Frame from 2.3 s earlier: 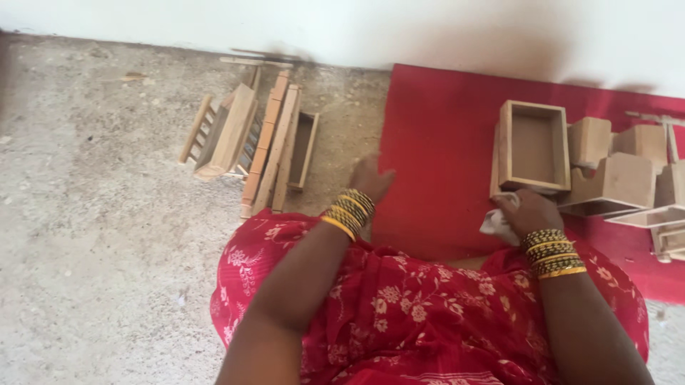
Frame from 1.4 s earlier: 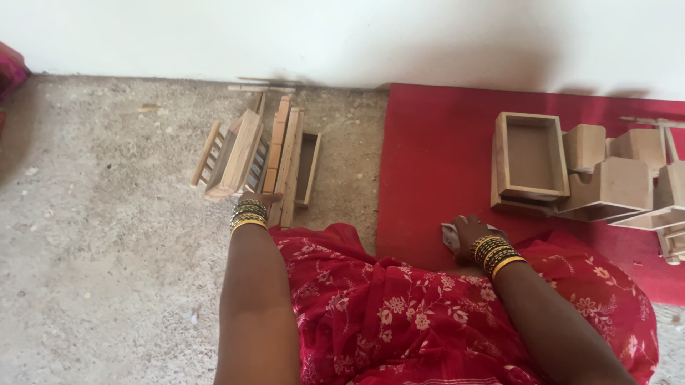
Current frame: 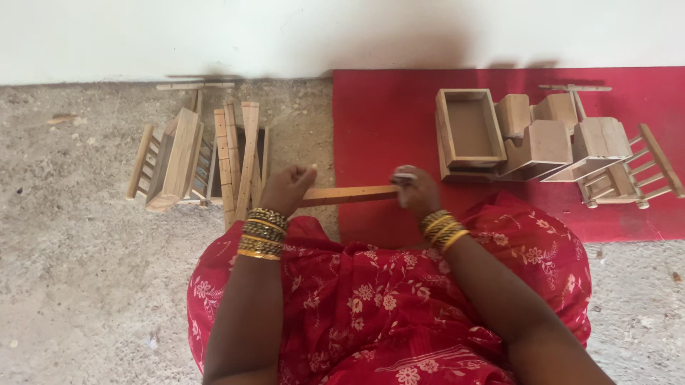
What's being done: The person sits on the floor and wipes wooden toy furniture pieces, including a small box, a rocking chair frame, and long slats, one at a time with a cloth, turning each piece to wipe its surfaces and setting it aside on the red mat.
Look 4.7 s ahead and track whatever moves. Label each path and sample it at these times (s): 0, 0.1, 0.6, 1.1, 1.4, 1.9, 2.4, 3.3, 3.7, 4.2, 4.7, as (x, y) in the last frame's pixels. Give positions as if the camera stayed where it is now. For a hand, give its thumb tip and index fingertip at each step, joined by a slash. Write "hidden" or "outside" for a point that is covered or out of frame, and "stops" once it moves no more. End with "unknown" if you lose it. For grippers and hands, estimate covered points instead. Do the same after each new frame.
white wiping cloth: (404, 179) (395, 178) (357, 197) (389, 175) (355, 188) (358, 194) (319, 198) (460, 151) (484, 156) (431, 172) (418, 187)
long notched wooden slat: (348, 195) (353, 196) (356, 190) (357, 191) (364, 192) (363, 191) (370, 190) (430, 102) (475, 116) (413, 137) (425, 140)
left hand: (315, 170)/(311, 173) (316, 166)/(313, 171) (280, 152)/(294, 149) (293, 155)/(303, 153) (298, 156)/(307, 156) (290, 158)/(298, 156) (299, 168)/(316, 158) (273, 158)/(282, 153) (279, 151)/(278, 152) (274, 175)/(248, 167) (255, 186)/(238, 185)
right hand: (396, 178)/(392, 176) (371, 181)/(365, 185) (336, 203)/(344, 194) (388, 174)/(387, 170) (344, 216)/(359, 174) (350, 202)/(352, 195) (314, 206)/(318, 191) (435, 160)/(453, 151) (465, 159)/(491, 157) (420, 176)/(436, 160) (421, 188)/(422, 177)

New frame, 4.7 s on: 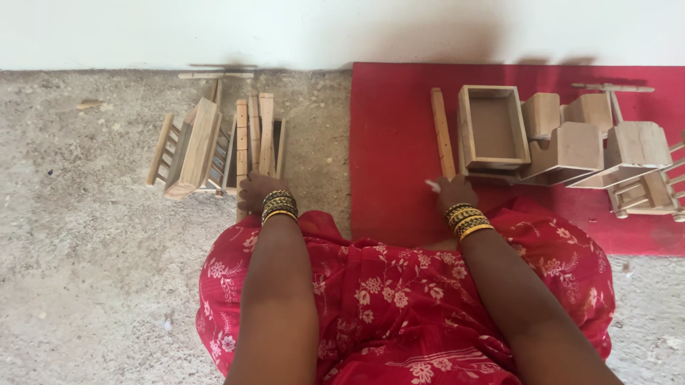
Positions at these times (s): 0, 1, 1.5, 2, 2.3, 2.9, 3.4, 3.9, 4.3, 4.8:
white wiping cloth: (433, 186) (428, 174) (363, 204) (366, 190) (358, 194) (340, 195) (346, 188) (391, 199) (360, 213) (378, 206)
long notched wooden slat: (264, 150) (389, 219) (399, 208) (370, 194) (371, 197) (372, 201) (373, 200) (360, 201) (353, 211) (350, 204)
left hand: (270, 179)/(253, 176) (352, 222)/(343, 217) (353, 188)/(345, 181) (317, 152)/(331, 145) (309, 159)/(326, 143) (296, 161)/(322, 167) (300, 163)/(324, 172) (281, 161)/(314, 161) (351, 181)/(361, 150) (343, 173)/(354, 140)
right hand: (436, 187)/(438, 176) (425, 170)/(420, 169) (359, 206)/(362, 202) (349, 199)/(353, 175) (350, 194)/(350, 179) (349, 175)/(349, 197) (349, 179)/(353, 167) (385, 195)/(380, 185) (343, 196)/(342, 200) (337, 206)/(344, 166)

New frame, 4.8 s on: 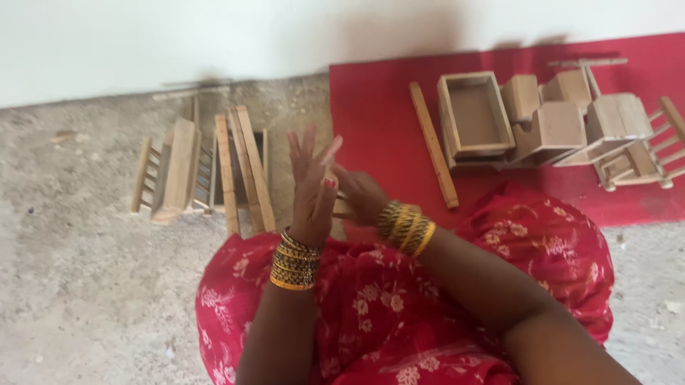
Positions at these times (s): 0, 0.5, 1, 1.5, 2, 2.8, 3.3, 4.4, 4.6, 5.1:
white wiping cloth: (372, 205) (387, 197) (410, 183) (436, 184) (426, 185) (427, 187) (428, 186) (350, 170) (342, 172) (361, 163)
long notched wooden slat: (341, 207) (355, 206) (388, 139) (416, 138) stops
long notched wooden slat: (257, 167) (257, 167) (257, 167) (257, 167) (253, 160) (261, 160) (262, 163) (353, 193) stops
left hand: (331, 178)/(338, 143) (288, 170)/(294, 137) (291, 167)/(298, 165) (292, 158)/(304, 170) (264, 184)/(244, 180) (251, 186)/(235, 177) (262, 193)/(242, 177) (318, 230)/(317, 227) (319, 230)/(315, 224) (309, 223)/(305, 215)
right hand: (329, 210)/(332, 170) (387, 174)/(381, 195) (389, 174)/(409, 156) (427, 180)/(453, 164) (427, 164)/(435, 150) (439, 156)/(442, 152) (436, 155)/(438, 151) (347, 174)/(344, 169) (342, 179)/(339, 179) (352, 173)/(353, 165)

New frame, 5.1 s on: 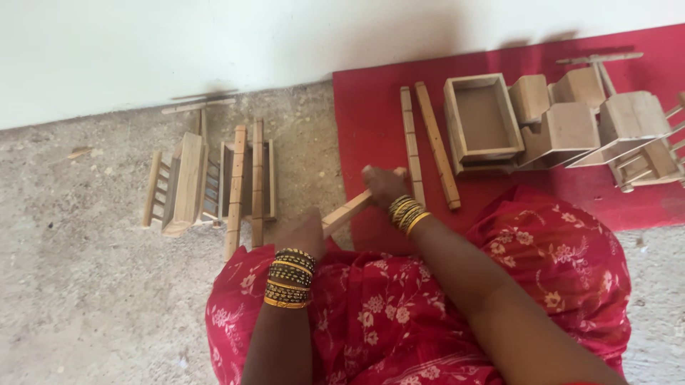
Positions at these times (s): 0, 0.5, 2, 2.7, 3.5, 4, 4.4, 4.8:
white wiping cloth: (367, 171) (376, 172) hidden (421, 204) (386, 213) (407, 192) (367, 174) (313, 210)
long notched wooden slat: (358, 203) (357, 204) (344, 211) (418, 150) (405, 155) stops
long notched wooden slat: (258, 182) (258, 182) (258, 182) (258, 182) (254, 183) (340, 196) (335, 210) (333, 198)
left hand: (316, 233)/(312, 225) (313, 220)/(311, 220) (288, 201)/(281, 180) (324, 219)/(304, 193) (270, 211)/(242, 213) (313, 202)/(309, 198) (309, 183)/(310, 181) (264, 190)/(277, 162)
right hand: (358, 181)/(359, 174) (369, 180)/(371, 174) (390, 215)/(389, 195) (419, 178)/(427, 159) (388, 234)/(378, 200) (399, 180)/(400, 171) (358, 170)/(360, 158) (310, 221)/(311, 200)

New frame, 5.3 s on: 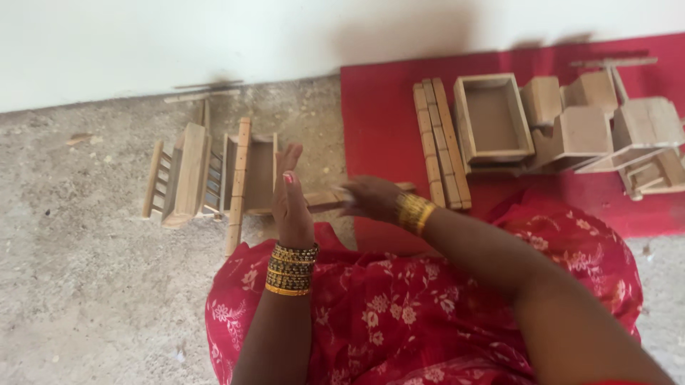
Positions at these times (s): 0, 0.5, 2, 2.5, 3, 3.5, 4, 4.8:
white wiping cloth: (346, 197) (379, 191) (398, 184) (396, 190) (416, 170) (415, 174) (489, 102) (361, 240)
long notched wooden slat: (355, 197) (332, 194) (424, 154) stops
long notched wooden slat: (239, 185) (239, 185) (240, 175) (291, 152) (431, 148) (431, 133) (446, 162) (304, 204)
left hand: (285, 177)/(297, 148) (263, 177)/(279, 153) (246, 202)/(224, 203) (297, 169)/(298, 178) (396, 232)/(394, 184) (403, 223)/(395, 192) (410, 234)/(407, 197) (290, 174)/(303, 178)
right hand: (340, 214)/(338, 187) (371, 201)/(379, 198) (396, 190)/(395, 170) (385, 183)/(389, 167) (412, 158)/(413, 156) (409, 162)/(406, 167) (456, 109)/(457, 107) (357, 252)/(360, 247)

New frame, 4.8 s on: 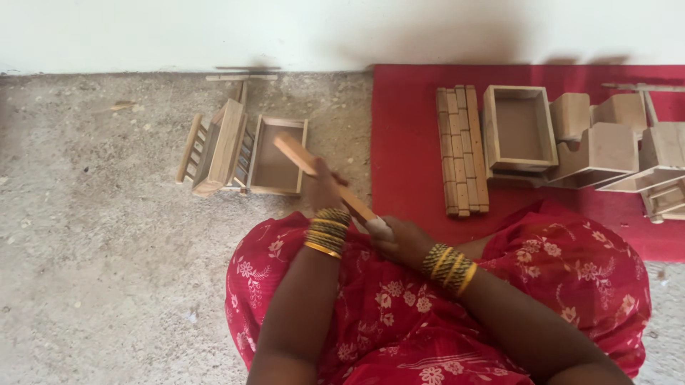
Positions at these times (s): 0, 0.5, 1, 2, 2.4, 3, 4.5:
white wiping cloth: (378, 228) (431, 200) (434, 202) (434, 199) (445, 190) (421, 159) (424, 147)
long notched wooden slat: (331, 184) (412, 155) (435, 148) (445, 131) stops
small shallow wooden box: (278, 156) (278, 156) (278, 156) (298, 143) (391, 183) (397, 202) (404, 200)
left hand: (318, 158)/(329, 164) (337, 149)/(327, 146) (358, 161)/(350, 155) (319, 151)/(306, 160) (349, 159)/(352, 172) (360, 170)/(364, 195) (361, 175)/(377, 177)
right hand: (373, 238)/(375, 235) (427, 200)/(433, 199) (432, 199)/(438, 174) (429, 187)/(440, 176) (458, 166)/(453, 168) (412, 161)/(411, 161) (414, 164)/(412, 151)

